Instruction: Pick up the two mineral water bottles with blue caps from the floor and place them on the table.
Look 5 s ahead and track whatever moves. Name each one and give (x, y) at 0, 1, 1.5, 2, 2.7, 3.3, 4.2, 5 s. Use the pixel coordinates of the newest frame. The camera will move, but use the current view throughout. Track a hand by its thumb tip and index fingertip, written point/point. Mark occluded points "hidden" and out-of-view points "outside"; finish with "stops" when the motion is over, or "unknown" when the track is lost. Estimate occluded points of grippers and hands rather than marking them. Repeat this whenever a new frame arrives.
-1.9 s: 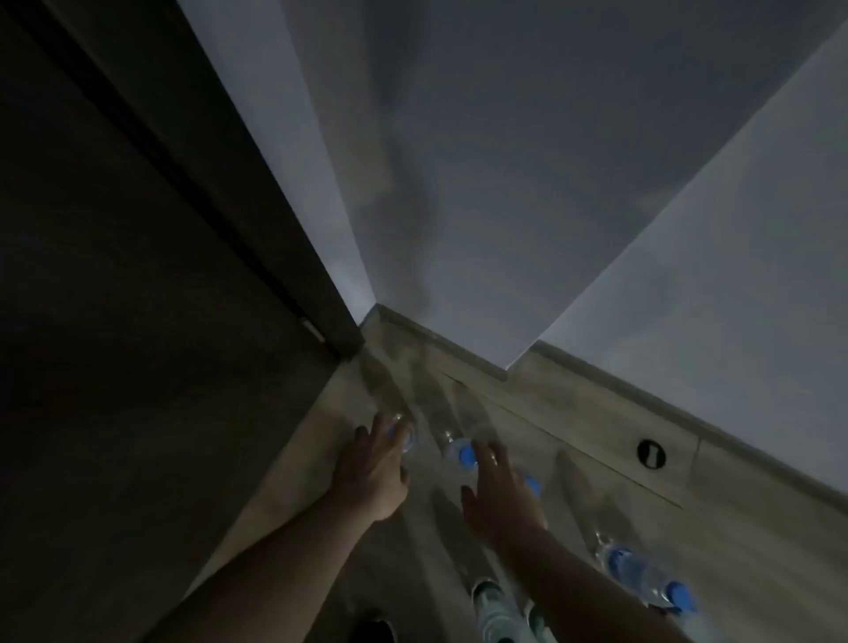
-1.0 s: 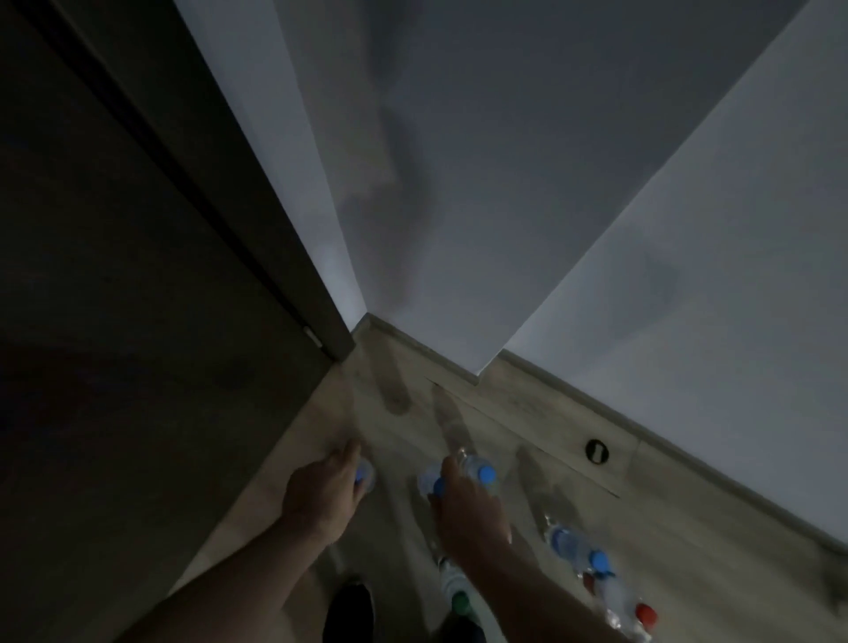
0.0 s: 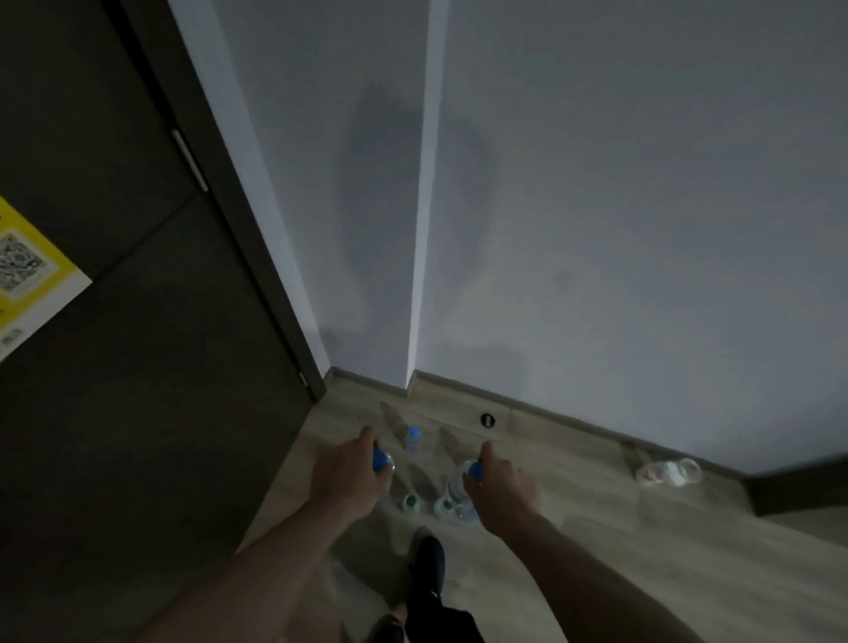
blue-capped water bottle: (383, 464) outside outside outside outside outside hidden outside
blue-capped water bottle: (464, 484) outside outside outside outside outside hidden outside
left hand: (393, 457)/(379, 441) outside outside outside outside outside outside outside
right hand: (465, 468)/(479, 457) outside outside outside outside outside outside outside

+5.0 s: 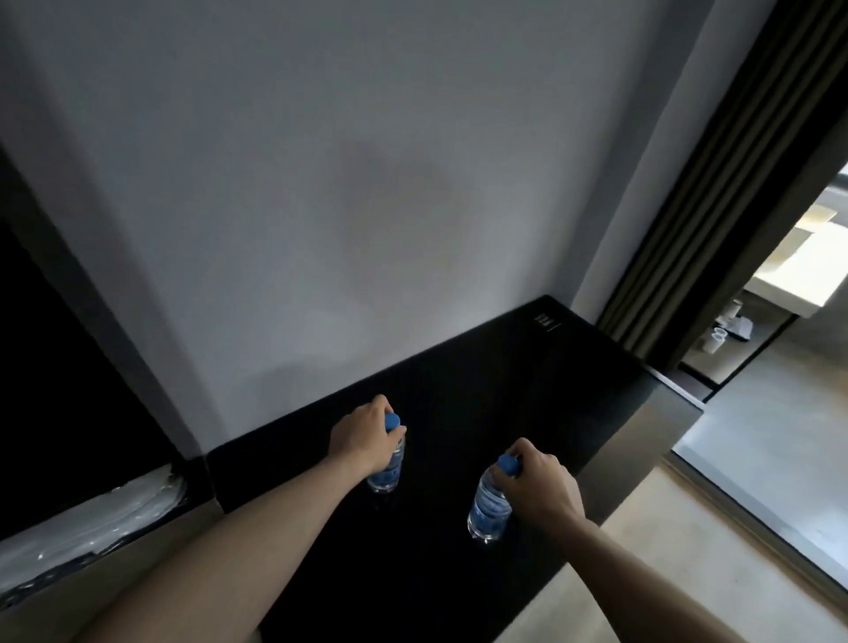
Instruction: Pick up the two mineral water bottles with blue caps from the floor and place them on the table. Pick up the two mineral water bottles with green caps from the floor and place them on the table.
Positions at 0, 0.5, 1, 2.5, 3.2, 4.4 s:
blue-capped water bottle: (387, 460) (489, 343) (508, 314) (466, 408) hidden hidden
blue-capped water bottle: (492, 504) (527, 366) (530, 341) (500, 444) hidden hidden
left hand: (401, 425)/(385, 421) (473, 351)/(461, 348) (502, 325)/(490, 321) outside unknown
right hand: (491, 471)/(508, 470) (519, 358)/(530, 355) (527, 331)/(537, 327) outside unknown

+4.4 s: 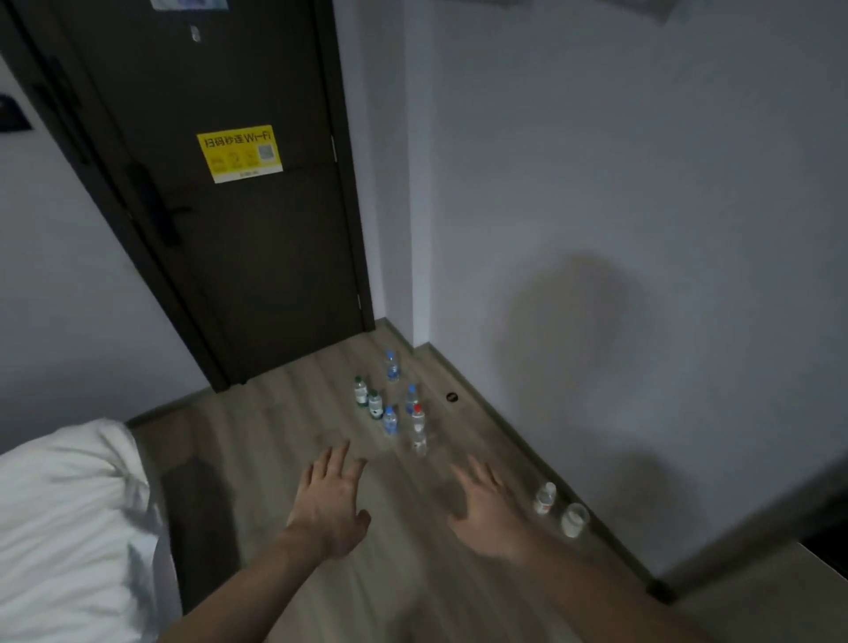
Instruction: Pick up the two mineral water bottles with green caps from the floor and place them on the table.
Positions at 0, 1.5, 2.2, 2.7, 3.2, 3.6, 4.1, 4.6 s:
green-capped water bottle: (360, 391) (360, 391) (360, 391) (360, 391) (360, 392) (351, 374) (342, 308) (335, 284)
green-capped water bottle: (375, 404) (375, 404) (375, 404) (375, 404) (373, 403) (373, 383) (373, 320) (358, 314)
left hand: (369, 504)/(361, 448) (304, 296)/(309, 280) (332, 318)/(337, 313) (352, 367)/(358, 362) (359, 378)/(362, 375) (355, 358)/(356, 354) (339, 286)/(340, 284) (328, 260)/(330, 259)
right hand: (445, 511)/(450, 455) (346, 303)/(359, 294) (370, 327)/(380, 326) (366, 376)/(375, 377) (371, 390)/(379, 386) (371, 365)/(381, 364) (371, 298)/(375, 296) (355, 283)/(359, 283)

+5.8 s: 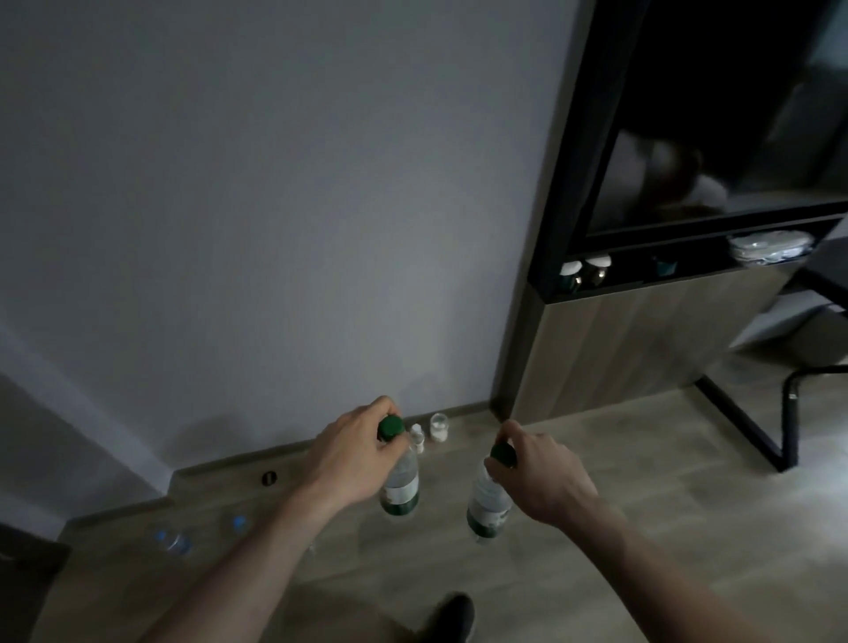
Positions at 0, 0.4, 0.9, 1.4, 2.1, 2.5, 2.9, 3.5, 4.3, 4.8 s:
green-capped water bottle: (399, 475) (532, 393) (657, 335) (823, 318) outside outside outside outside outside outside
green-capped water bottle: (490, 499) (602, 415) (729, 361) outside outside outside outside outside outside outside
left hand: (412, 428)/(398, 425) (549, 360)/(537, 353) (689, 301)/(678, 296) outside/(847, 278) outside outside outside outside outside outside
right hand: (490, 455)/(505, 448) (610, 384)/(625, 380) (748, 324)/(759, 325) outside outside outside outside outside outside outside

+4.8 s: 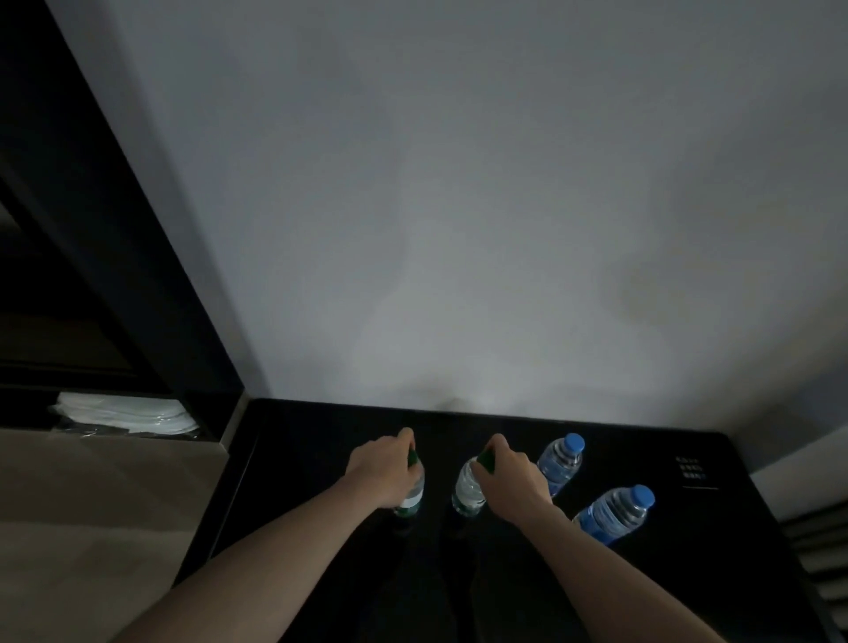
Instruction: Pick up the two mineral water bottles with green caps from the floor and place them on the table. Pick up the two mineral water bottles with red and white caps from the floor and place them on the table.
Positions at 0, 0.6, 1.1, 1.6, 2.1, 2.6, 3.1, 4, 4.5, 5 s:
left hand: (422, 461)/(412, 452) (359, 502)/(360, 453) outside outside outside unknown
right hand: (471, 462)/(486, 456) (429, 497)/(446, 451) outside outside outside outside outside outside outside outside

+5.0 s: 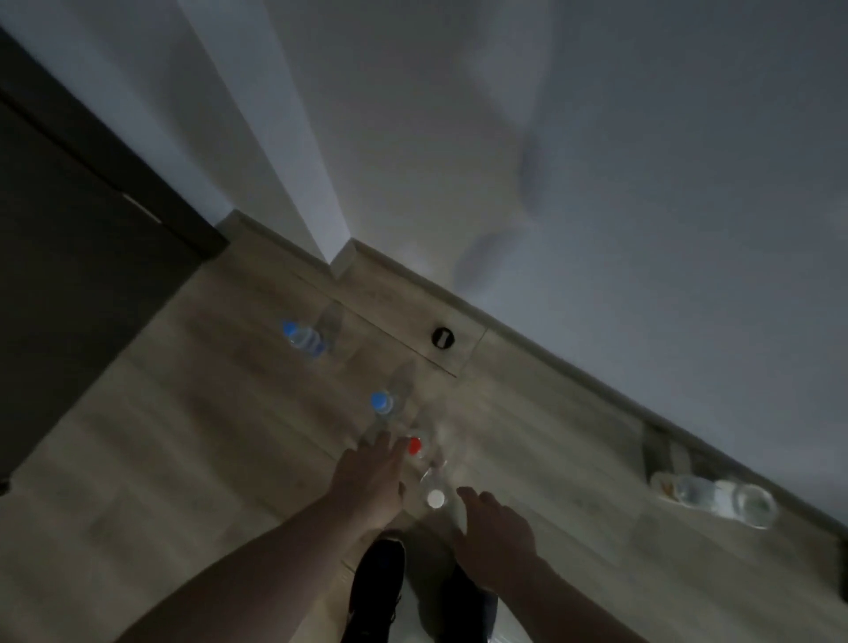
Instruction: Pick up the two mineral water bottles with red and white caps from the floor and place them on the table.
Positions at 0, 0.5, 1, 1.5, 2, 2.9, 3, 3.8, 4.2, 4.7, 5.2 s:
red-capped water bottle: (417, 445) (422, 460) (399, 471) (338, 626) hidden hidden hidden hidden hidden hidden hidden
white-capped water bottle: (435, 489) (429, 480) (462, 506) outside hidden hidden hidden hidden hidden hidden hidden
left hand: (400, 483)/(408, 440) (420, 444)/(425, 428) (406, 477)/(402, 455) outside unknown
right hand: (451, 527)/(457, 493) (430, 489)/(433, 464) (466, 519)/(478, 489) outside unknown

